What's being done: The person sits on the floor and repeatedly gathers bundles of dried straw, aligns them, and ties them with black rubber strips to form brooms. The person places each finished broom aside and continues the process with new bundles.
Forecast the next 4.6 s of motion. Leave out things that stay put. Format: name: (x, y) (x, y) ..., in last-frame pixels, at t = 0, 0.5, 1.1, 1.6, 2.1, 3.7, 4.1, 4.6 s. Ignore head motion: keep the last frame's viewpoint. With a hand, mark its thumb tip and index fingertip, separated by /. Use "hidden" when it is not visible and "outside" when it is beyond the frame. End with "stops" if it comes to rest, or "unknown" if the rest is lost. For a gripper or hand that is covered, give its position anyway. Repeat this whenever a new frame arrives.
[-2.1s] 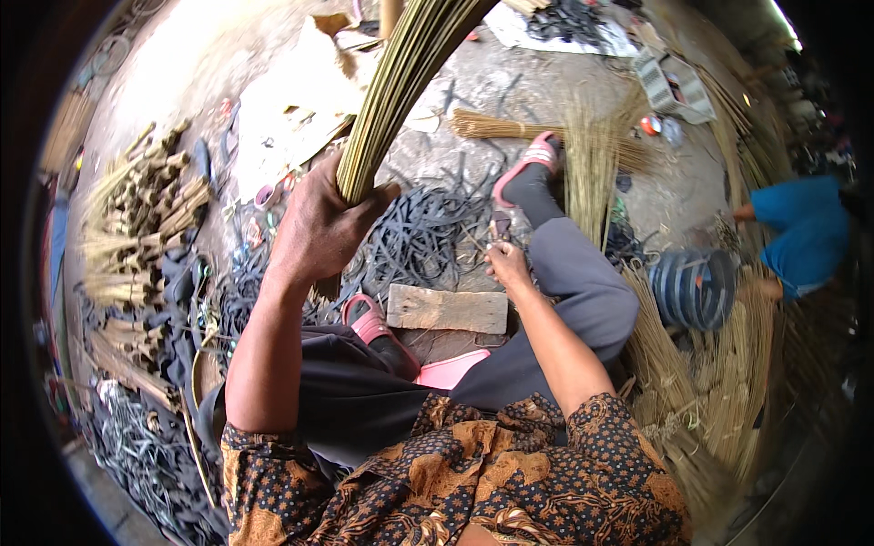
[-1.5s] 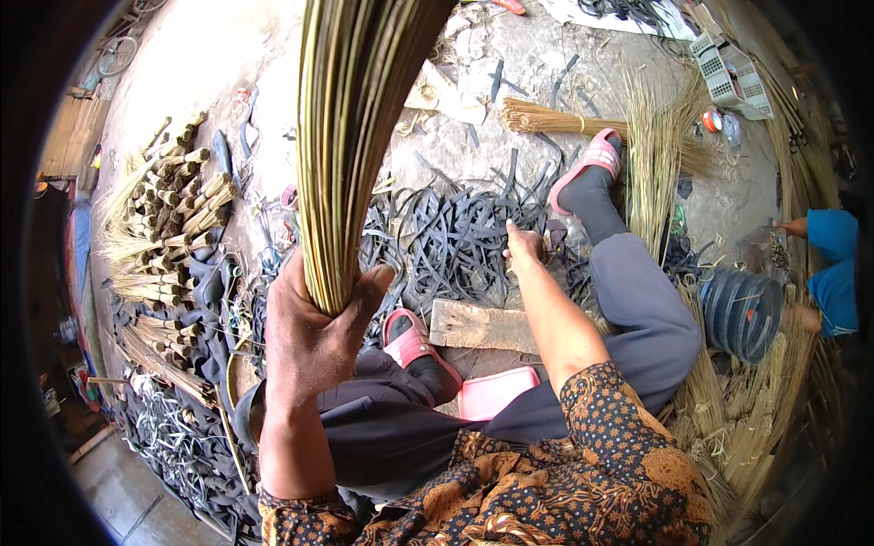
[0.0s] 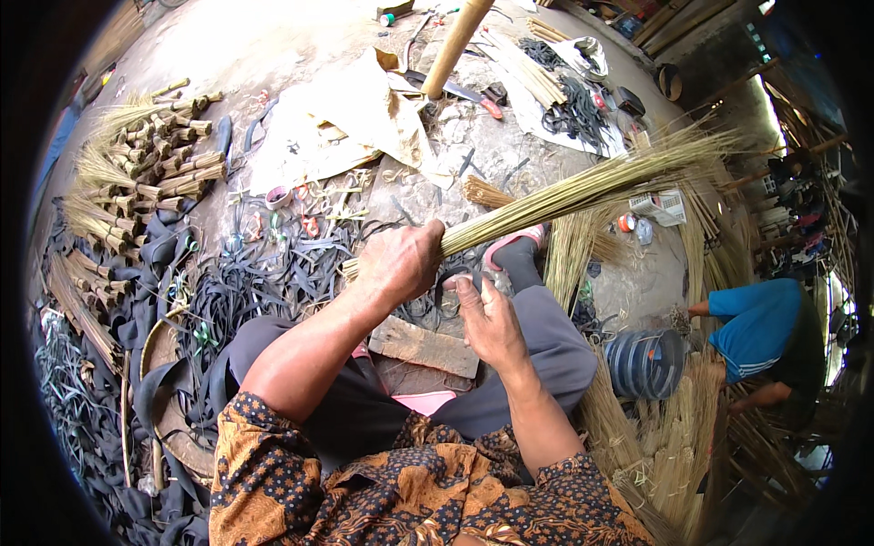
green-yellow straw bundle: (539, 207) (536, 212) (534, 211) (553, 230) (555, 238) (553, 225) (553, 223) (565, 214)
black rubber strip: (475, 277) (490, 259) (463, 253) (474, 281) (470, 278) (482, 284) (471, 271) (472, 280)
left hand: (435, 253)/(426, 243) (437, 254)/(429, 245) (440, 259)/(429, 231) (468, 305)/(469, 283) (469, 306)/(457, 284) (485, 321)/(487, 313) (479, 306)/(474, 288) (481, 309)/(475, 295)
right hand: (462, 279)/(457, 286) (500, 274)/(485, 270) (478, 276)/(465, 279) (496, 306)/(492, 308) (499, 291)/(498, 287) (496, 296)/(481, 287) (487, 288)/(475, 269) (485, 290)/(475, 267)

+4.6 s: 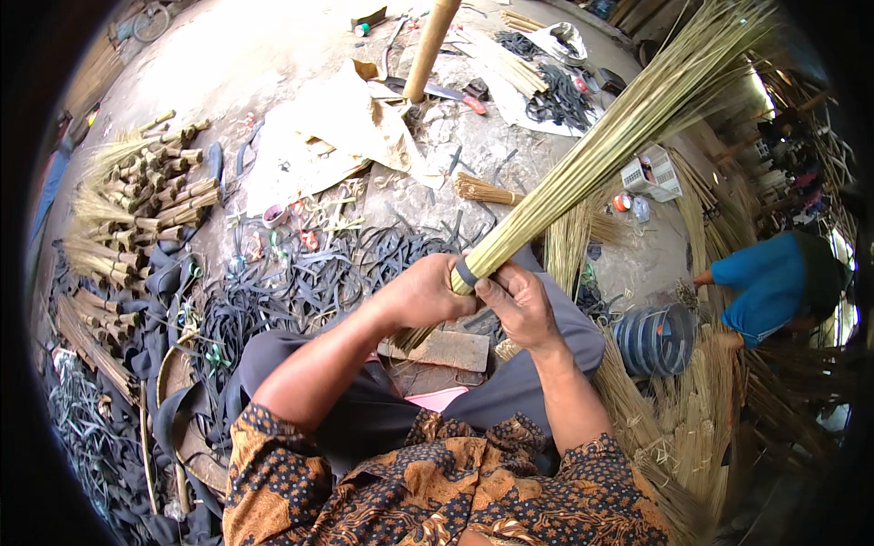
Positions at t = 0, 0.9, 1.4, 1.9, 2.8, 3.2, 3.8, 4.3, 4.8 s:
green-yellow straw bundle: (549, 198) (537, 172) (531, 192) (581, 210) (552, 203) (530, 150) (497, 144) (471, 154) (446, 136)
black rubber strip: (466, 273) (471, 250) (465, 247) (494, 277) (456, 259) (457, 234) (443, 227) (463, 244) hidden
left hand: (478, 300)/(471, 288) (482, 297)/(476, 279) (462, 261)/(439, 251) (498, 274)/(492, 296) (458, 272)/(443, 255) (461, 236)/(459, 239) (447, 231)/(448, 239) (486, 231)/(472, 209) (493, 231)/(474, 246)
right hand: (478, 280)/(466, 260) (487, 266)/(469, 251) (491, 275)/(480, 288) (514, 283)/(506, 283) (478, 266)/(487, 264) (470, 258)/(478, 251) (463, 234)/(476, 232) (440, 295)/(450, 268) (437, 325)/(446, 321)

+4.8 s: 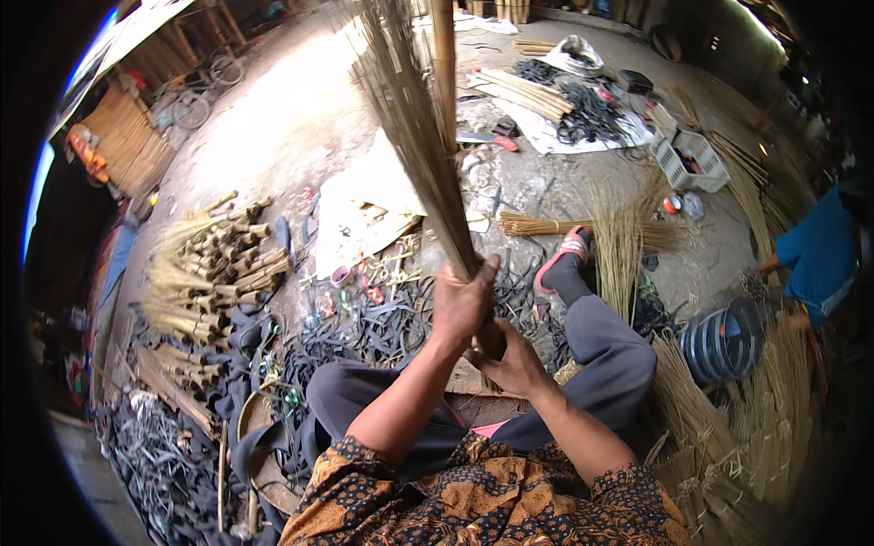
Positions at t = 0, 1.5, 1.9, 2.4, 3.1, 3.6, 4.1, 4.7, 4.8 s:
green-yellow straw bundle: (437, 191) (257, 237) (128, 270) hidden hidden hidden hidden hidden hidden
loose pale green straw bunch: (617, 259) (617, 259) (617, 259) (617, 259) (615, 283) (605, 282) (604, 296) stops
left hand: (499, 263)/(486, 280) (314, 278)/(310, 277) (216, 291)/(224, 291) (345, 307)/(344, 313) (339, 305)/(336, 312) (342, 306)/(339, 313) (387, 253)/(385, 256) (446, 254)/(437, 259) (445, 255)/(437, 259)
right hand: (472, 355)/(481, 351) (541, 361)/(544, 359) (542, 348)/(545, 349) (640, 347)/(654, 355) (605, 347)/(612, 347) (606, 356)/(613, 352) (637, 367)/(639, 366) outside outside

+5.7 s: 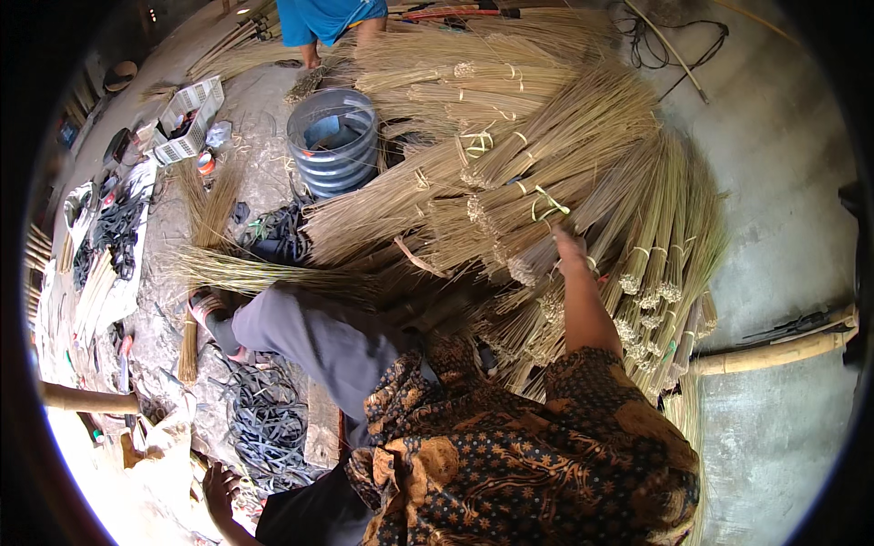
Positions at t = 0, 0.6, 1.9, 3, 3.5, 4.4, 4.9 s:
brown straw bundle: (576, 222) (558, 180) (164, 300) (171, 456) (255, 390) (259, 403) (261, 402)
left hand: (214, 462)/(220, 464) (201, 441)/(206, 444) (254, 400)/(199, 369) (228, 463)/(238, 471) (310, 396)/(312, 397) (299, 407)/(305, 403) (303, 408)/(309, 406)
right hand: (555, 225)/(564, 234) (512, 181)/(508, 174) (181, 372)/(177, 361) (235, 406)/(237, 386) (295, 407)/(304, 396) (294, 398)/(300, 397) (297, 396)/(304, 387)

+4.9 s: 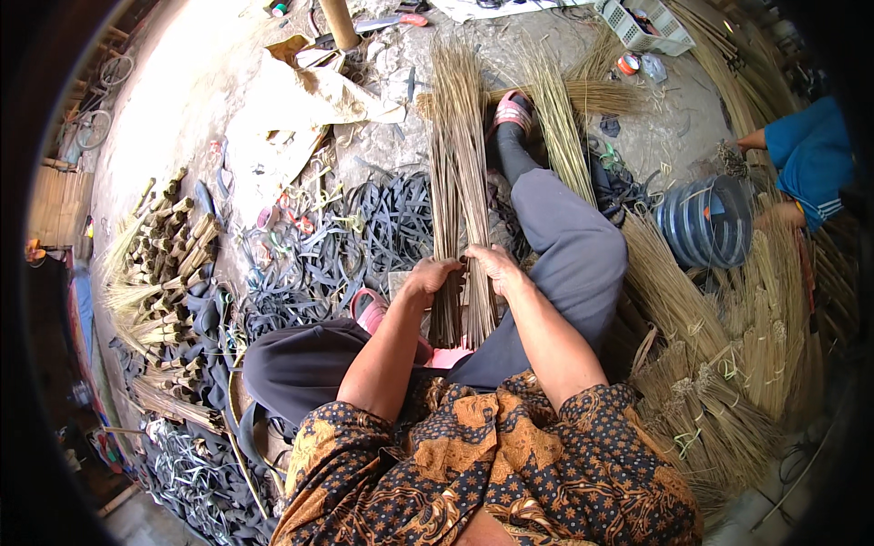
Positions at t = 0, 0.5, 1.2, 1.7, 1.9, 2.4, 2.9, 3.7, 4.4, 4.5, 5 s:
brown straw bundle: (445, 212) (395, 186) (469, 168) (395, 172) (399, 172) (513, 139) (502, 111) (340, 104) (333, 106) (342, 99) (402, 91)
thin brown straw bundle: (475, 216) (484, 173) (450, 162) stops
black rubber strip: hidden hidden hidden hidden hidden hidden hidden hidden (440, 227) (430, 229) (396, 218)
left hand: (459, 265)/(462, 270) (418, 231)/(411, 236) (467, 273)/(456, 264) (448, 259)/(444, 231) (449, 261)/(447, 240) (497, 280)/(487, 263) (481, 270)/(463, 259) (340, 197)/(326, 198) (318, 209)/(304, 204) (320, 206)/(303, 206) (341, 198)/(324, 202)
right hand: (467, 252)/(473, 253) (480, 229)/(492, 227) (468, 129)/(441, 118) (394, 250)/(394, 233) (403, 247)/(400, 241) (447, 210)/(433, 202) (444, 182)/(440, 188) (444, 218)/(448, 223) (429, 235)/(435, 227) (425, 231)/(426, 222) (394, 242)/(394, 240)

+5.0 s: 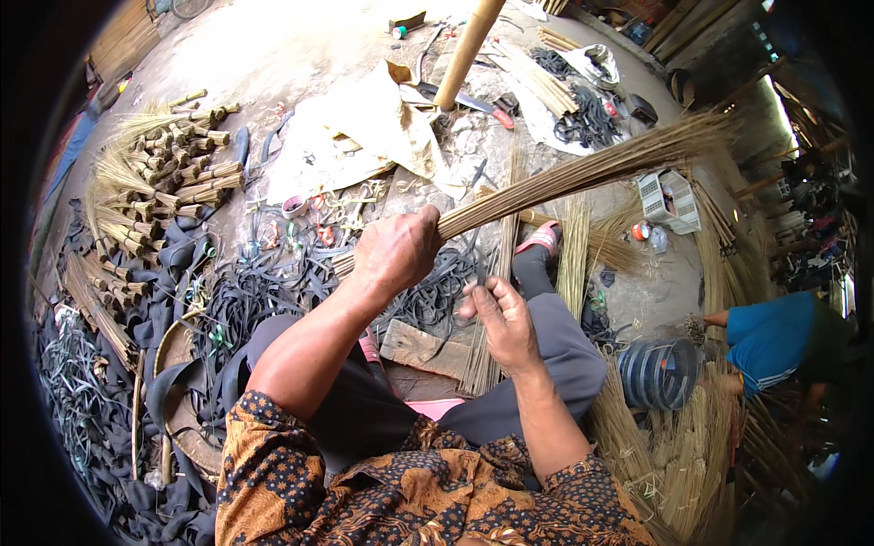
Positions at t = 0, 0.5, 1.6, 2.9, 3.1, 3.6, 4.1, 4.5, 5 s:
brown straw bundle: (533, 191) (534, 204) (547, 220) (549, 246) (547, 234) (519, 202) (557, 257) (541, 238) (517, 232)
black rubber strip: (479, 277) (451, 228) (461, 260) (464, 279) (446, 246) (448, 262) (473, 301) (456, 262) (472, 269)
left hand: (437, 237)/(420, 231) (431, 244)/(422, 197) (451, 276)/(445, 264) (469, 308)/(452, 294) (454, 282)/(441, 277) (436, 253)/(431, 242) (488, 335)/(469, 329) (444, 281)/(441, 264) (471, 275)/(441, 269)
right hand: (472, 294)/(465, 292) (460, 236)/(446, 263) (474, 256)/(479, 251) (490, 288)/(482, 277) (463, 253)/(470, 249) (462, 296)/(453, 308) (491, 288)/(479, 279) (466, 233)/(451, 253) (496, 286)/(493, 308)

